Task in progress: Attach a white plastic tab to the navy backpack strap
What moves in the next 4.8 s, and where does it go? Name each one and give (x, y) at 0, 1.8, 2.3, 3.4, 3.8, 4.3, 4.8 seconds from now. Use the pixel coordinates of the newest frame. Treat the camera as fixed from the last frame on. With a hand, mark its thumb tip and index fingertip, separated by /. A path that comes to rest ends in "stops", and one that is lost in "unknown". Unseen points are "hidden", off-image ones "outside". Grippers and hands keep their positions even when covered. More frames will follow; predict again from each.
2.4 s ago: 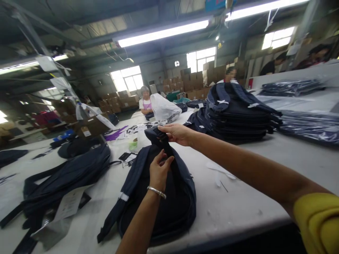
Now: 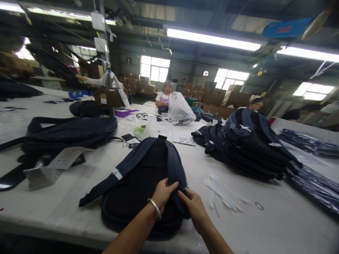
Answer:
navy backpack: (146, 185) (153, 181) (150, 188) (140, 183) (143, 186) (141, 188) (141, 191)
white plastic tab: hidden hidden hidden (214, 181) (164, 217) (148, 189) (145, 192)
left hand: (181, 183)/(179, 181) (179, 184)/(178, 186) (169, 201)/(167, 205) (155, 201)/(152, 196) (157, 197)/(156, 190) (157, 204)/(156, 197) (155, 204)/(152, 199)
right hand: (179, 192)/(175, 188) (172, 220)/(168, 212) (172, 224)/(166, 221) (213, 181)/(209, 184) (167, 217)/(165, 223) (159, 206)/(156, 206) (158, 203)/(155, 204)

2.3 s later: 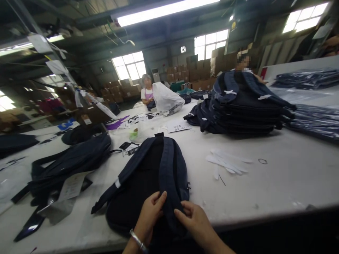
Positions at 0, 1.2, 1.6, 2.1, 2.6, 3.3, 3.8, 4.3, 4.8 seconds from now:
navy backpack: (148, 187) (140, 185) (141, 187) (140, 189) (141, 192) stops
white plastic tab: hidden (210, 157) (167, 207) (148, 188) (145, 192) (145, 195) (148, 195) stops
left hand: (167, 191)/(169, 195) (157, 195)/(157, 192) (155, 192)/(156, 186) (158, 198)/(158, 192) (157, 199)/(155, 195) (157, 199)/(158, 194) (158, 199)/(159, 194) (160, 199)/(159, 193) (148, 198)/(148, 191)
right hand: (176, 210)/(173, 209) (208, 157)/(207, 160) (169, 206)/(170, 211) (161, 199)/(160, 199) (158, 197)/(158, 198) (158, 195)/(157, 192) (166, 188)/(168, 187) (156, 195)/(157, 195) (154, 193)/(156, 195)

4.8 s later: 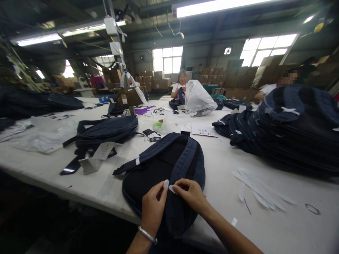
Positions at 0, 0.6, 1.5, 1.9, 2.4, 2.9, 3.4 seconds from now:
left hand: (168, 188)/(168, 182) (170, 192)/(173, 187) (170, 191)/(173, 189) (171, 189)/(171, 185) (171, 191)/(171, 186) (170, 189)/(171, 188) (165, 185)/(167, 186)

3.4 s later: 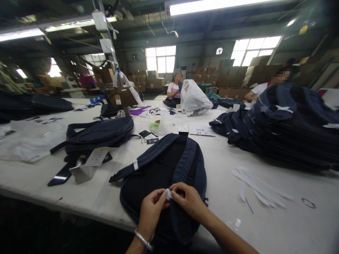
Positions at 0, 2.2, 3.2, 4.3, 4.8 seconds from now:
navy backpack: (164, 185) (163, 180) (164, 184) (163, 177) (164, 176)
white plastic tab: (169, 194) (172, 196) (172, 194) (177, 194) (177, 196)
left hand: (168, 191)/(169, 191) (174, 194)/(171, 191) (164, 190)/(166, 191) (176, 190)/(176, 192) unknown
right hand: (174, 193)/(174, 195) (177, 195)/(171, 195) (184, 192)/(178, 189) (180, 203)/(181, 198) unknown

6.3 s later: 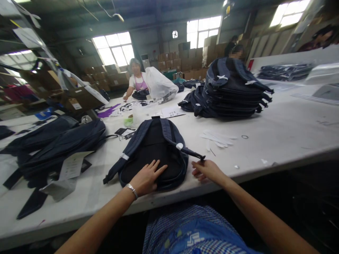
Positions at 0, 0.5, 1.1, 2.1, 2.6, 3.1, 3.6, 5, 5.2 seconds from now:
navy backpack: (154, 154) (162, 156) (167, 155) (174, 151) (172, 157) (170, 158) (170, 157) (164, 161) (168, 158)
white plastic tab: (180, 146) (172, 137) (171, 139) (190, 130) (196, 135) (195, 139) (194, 150) (179, 158) (184, 155)
left hand: (153, 182)/(166, 166) (165, 160)/(168, 152) (182, 149)/(178, 147) (193, 144)/(190, 143) (195, 161)/(197, 148) (193, 168)/(203, 155) (202, 175)/(207, 164) (157, 178)/(129, 178) (151, 180)/(139, 177)
right hand: (191, 160)/(193, 168) (186, 161)/(200, 146) (191, 158)/(203, 146) (195, 155)/(202, 144) (206, 152)/(203, 151) (202, 160)/(200, 161) unknown

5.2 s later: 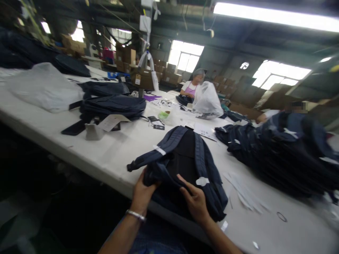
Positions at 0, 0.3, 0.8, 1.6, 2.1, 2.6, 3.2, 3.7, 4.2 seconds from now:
navy backpack: (184, 171) (181, 172) (181, 171) (177, 174) (177, 174) (175, 179) (178, 176) (171, 175) (175, 171)
white plastic tab: (202, 181) (198, 181) (198, 180) (196, 181) (196, 181) (194, 185) (195, 184) stops
left hand: (157, 180)/(147, 168) (154, 178)/(150, 168) (159, 176)/(151, 162) (151, 180)/(148, 167) (147, 175)/(148, 174) (139, 176)/(142, 179) (138, 172)/(142, 170) (135, 170)/(138, 170) unknown
right hand: (178, 188)/(175, 177) (176, 192)/(174, 180) (183, 186)/(180, 177) (177, 192)/(173, 181) (166, 195)/(163, 175) (165, 201)/(154, 188) (166, 201)/(157, 189) (153, 209)/(150, 199) (199, 213)/(199, 196)

